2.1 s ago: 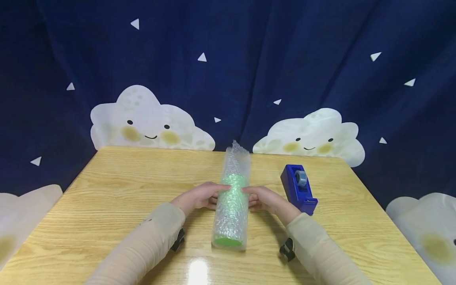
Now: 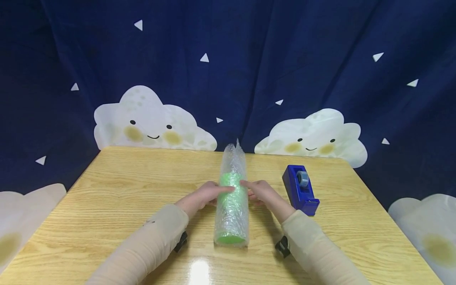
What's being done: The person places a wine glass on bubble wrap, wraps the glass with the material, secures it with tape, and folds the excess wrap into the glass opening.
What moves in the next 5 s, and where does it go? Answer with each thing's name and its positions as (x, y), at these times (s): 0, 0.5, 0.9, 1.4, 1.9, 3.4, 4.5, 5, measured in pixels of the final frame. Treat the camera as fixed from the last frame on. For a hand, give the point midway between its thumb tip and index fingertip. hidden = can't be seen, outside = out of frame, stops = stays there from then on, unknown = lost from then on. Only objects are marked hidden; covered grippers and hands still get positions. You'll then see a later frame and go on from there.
right hand: (247, 184) (247, 187) (253, 188) (307, 188) (313, 196) (315, 192) (317, 189) (324, 195)

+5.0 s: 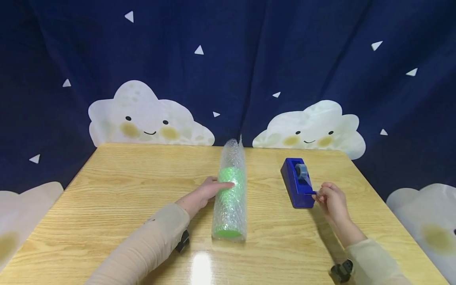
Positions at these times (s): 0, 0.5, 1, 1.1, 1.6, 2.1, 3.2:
piece of clear tape: (311, 189) (311, 193) (310, 197) stops
right hand: (322, 188) (313, 195) (310, 200) (310, 199) (311, 200) (305, 202) (306, 200)

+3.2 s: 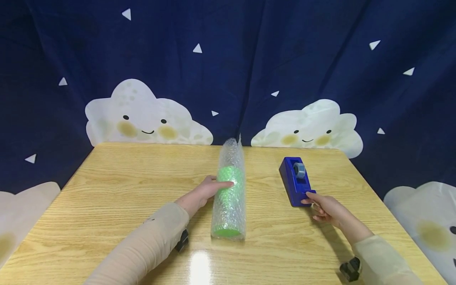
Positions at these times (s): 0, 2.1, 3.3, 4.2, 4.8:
piece of clear tape: (306, 197) (303, 208) (235, 167) (230, 172) (229, 174)
right hand: (305, 199) (302, 209) (236, 168) (230, 173) (230, 175)

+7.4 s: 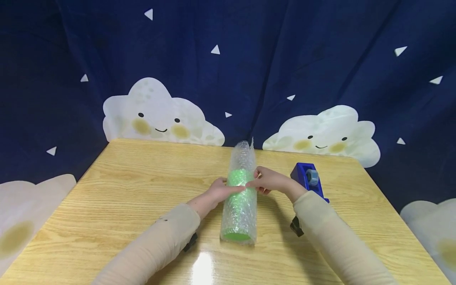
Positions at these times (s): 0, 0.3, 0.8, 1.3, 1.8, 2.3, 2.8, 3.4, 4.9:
green wine glass in bubble wrap: (240, 195) (241, 195) (239, 194) (240, 191) (242, 170) (245, 159) (247, 159) (247, 159) (239, 167)
left hand: (237, 183) (237, 183) (234, 183) (235, 181) (235, 168) (238, 166) (238, 168) (232, 157) (237, 155)
right hand: (253, 182) (257, 188) (252, 191) (251, 190) (254, 173) (254, 170) (254, 172) (254, 174) (255, 161)

